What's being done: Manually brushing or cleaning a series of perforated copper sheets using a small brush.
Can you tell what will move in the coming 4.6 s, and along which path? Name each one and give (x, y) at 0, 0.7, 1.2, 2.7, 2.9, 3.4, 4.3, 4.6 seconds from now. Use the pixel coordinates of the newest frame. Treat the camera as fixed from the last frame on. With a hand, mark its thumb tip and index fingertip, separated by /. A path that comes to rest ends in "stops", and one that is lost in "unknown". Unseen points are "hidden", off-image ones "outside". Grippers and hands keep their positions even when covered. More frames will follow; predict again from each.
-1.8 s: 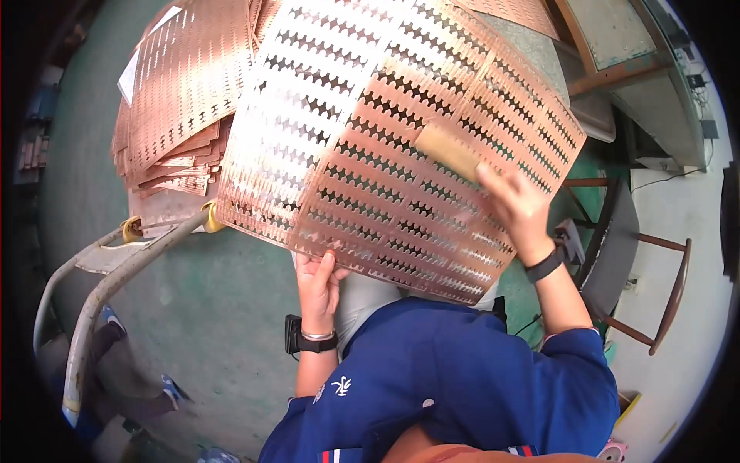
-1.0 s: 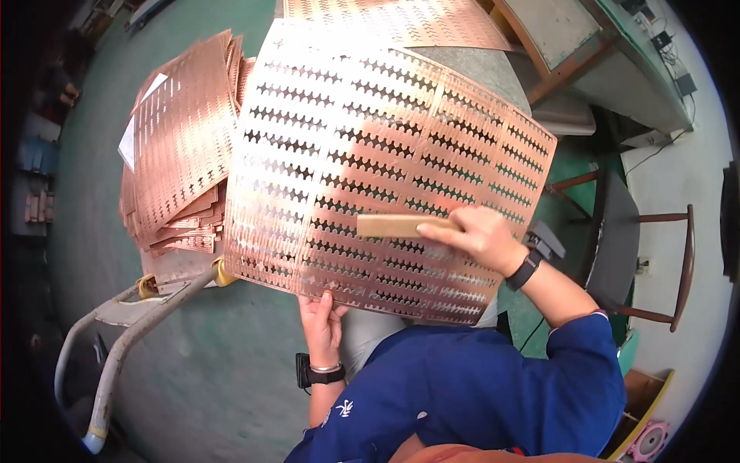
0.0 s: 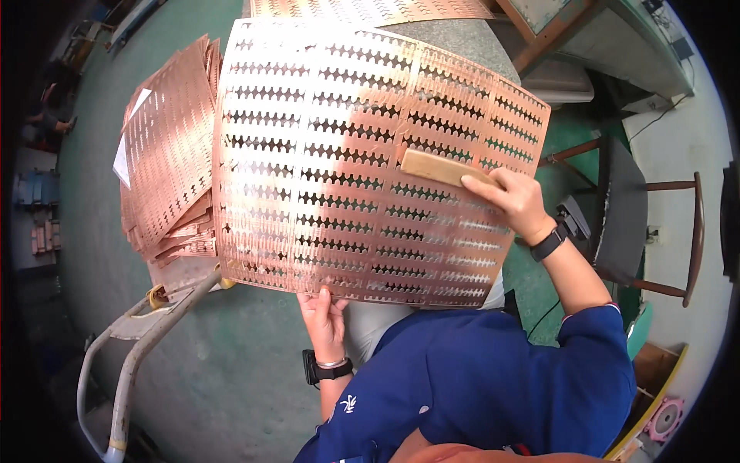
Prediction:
wooden hand brush: (451, 174) (492, 155) (477, 160) (520, 145) (480, 135) (487, 106) (500, 122) (486, 89)
right hand: (491, 185)/(467, 173) (522, 177)/(502, 160) (513, 182)/(490, 167) (534, 169)/(522, 150) (509, 162)/(490, 142) (512, 142)/(497, 117) (519, 150)/(509, 125) (507, 122)/(497, 97)

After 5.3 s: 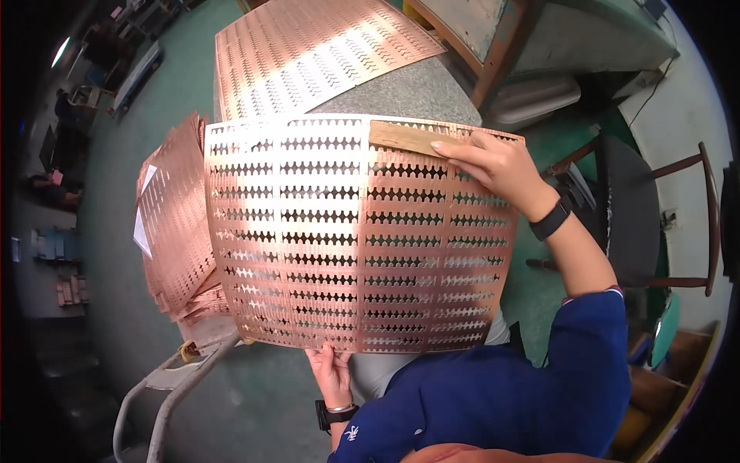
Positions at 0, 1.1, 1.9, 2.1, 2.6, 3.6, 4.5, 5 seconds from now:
wooden hand brush: (422, 141) (440, 197) (433, 228) (436, 222) (426, 209) (449, 214) (478, 158) (441, 198)
right hand: (462, 164)/(443, 148) (484, 216)/(460, 204) (471, 245)/(450, 231) (471, 244)/(452, 227) (460, 242)/(444, 221) (470, 253)/(460, 233) (498, 194)/(493, 170) (481, 229)/(455, 215)

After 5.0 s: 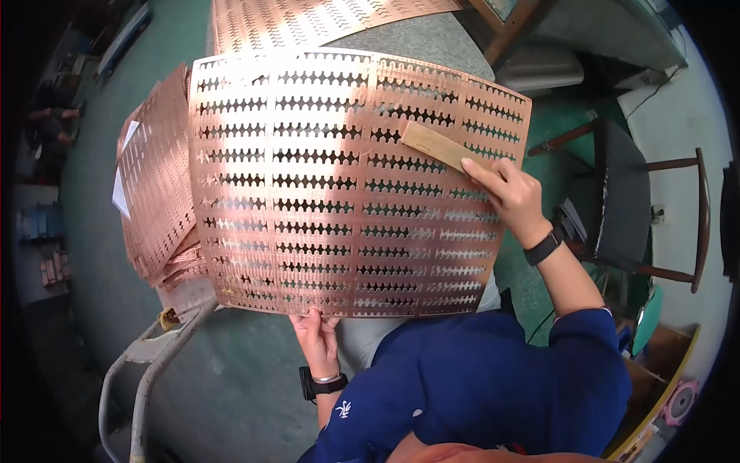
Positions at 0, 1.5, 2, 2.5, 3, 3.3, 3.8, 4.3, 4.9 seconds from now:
wooden hand brush: (447, 152) (489, 237) (517, 132) (529, 136) (523, 139) (490, 199) (516, 146) (533, 154) (493, 145)
right hand: (485, 188)/(462, 169) (507, 250)/(494, 242) (536, 160)/(529, 140) (540, 171)/(541, 150) (530, 181)/(533, 156) (506, 229)/(501, 208) (532, 187)/(527, 162) (541, 191)/(540, 167) (510, 183)/(504, 160)

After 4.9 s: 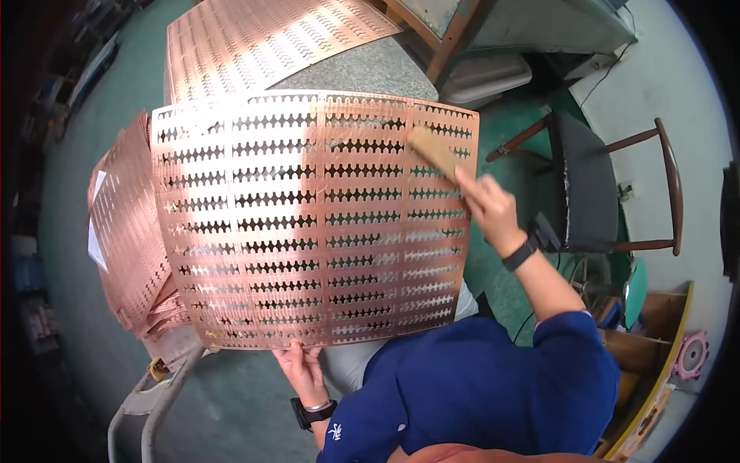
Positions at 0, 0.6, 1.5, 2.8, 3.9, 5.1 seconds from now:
wooden hand brush: (443, 160) (439, 151) (442, 158) (464, 135) (481, 138) (462, 187)
right hand: (465, 194)/(455, 172) (461, 188)/(450, 165) (469, 197)/(457, 173) (476, 177)/(474, 149) (493, 170)/(491, 150) (479, 198)/(494, 189)

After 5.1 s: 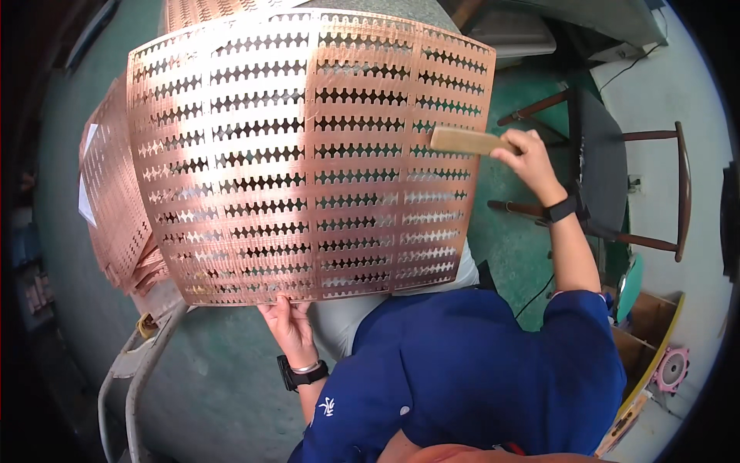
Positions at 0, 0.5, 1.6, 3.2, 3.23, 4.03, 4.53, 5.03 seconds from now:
perforated copper sheet: (303, 157) (302, 155) (285, 170) (279, 169) (278, 172) (286, 161) (292, 203) (174, 237)
wooden hand brush: (473, 142) (472, 95) (373, 41) (209, 196) (198, 163) outside (388, 11) outside
left hand: (280, 297)/(256, 279) (281, 299)/(258, 280) (287, 290)/(267, 272) (306, 275)/(291, 260) (305, 275)/(291, 260) (299, 295)/(284, 273) (293, 344)/(285, 314) outside/(238, 427)
right hand: (490, 156)/(508, 149) (489, 113)/(509, 115) (416, 63)/(411, 41) (233, 176)/(226, 171) (229, 152)/(221, 144) (441, 17)/outside (451, 30)/(433, 16) outside

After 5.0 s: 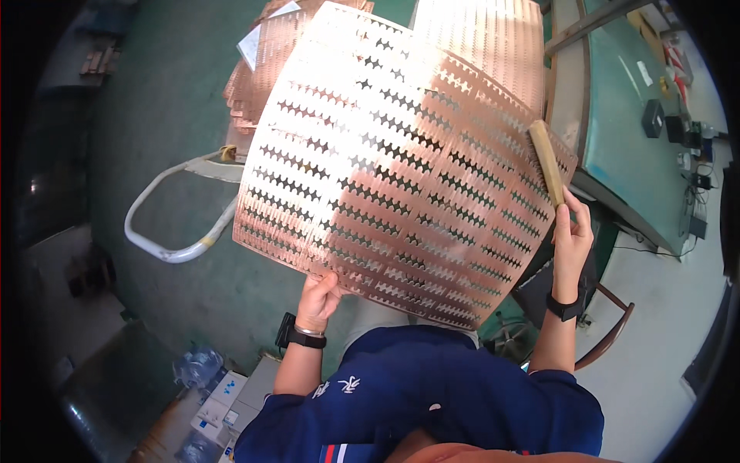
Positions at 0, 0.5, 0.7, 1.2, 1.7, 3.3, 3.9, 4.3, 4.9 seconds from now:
perforated copper sheet: (393, 168) (360, 117) (364, 84) (436, 21) (523, 8) outside outside outside (460, 119)
wooden hand brush: (548, 168) (632, 152) (653, 134) (701, 96) hidden hidden (697, 86) hidden hidden
left hand: (332, 276)/(338, 249) (278, 275)/(275, 231) (273, 266)/(268, 219) (310, 217)/(304, 185) (185, 146)/(197, 120) (139, 173)/(129, 147) (144, 180)/(134, 156) (118, 171)/(109, 143) (131, 185)/(125, 176)
right hand: (560, 205)/(563, 188) (608, 186)/(605, 166) (634, 152)/(613, 125) (674, 104)/(663, 88) (696, 107)/(687, 89) (674, 74)/(660, 44) (656, 67)/(655, 42) (661, 49)/(647, 27) (664, 49)/(645, 18)

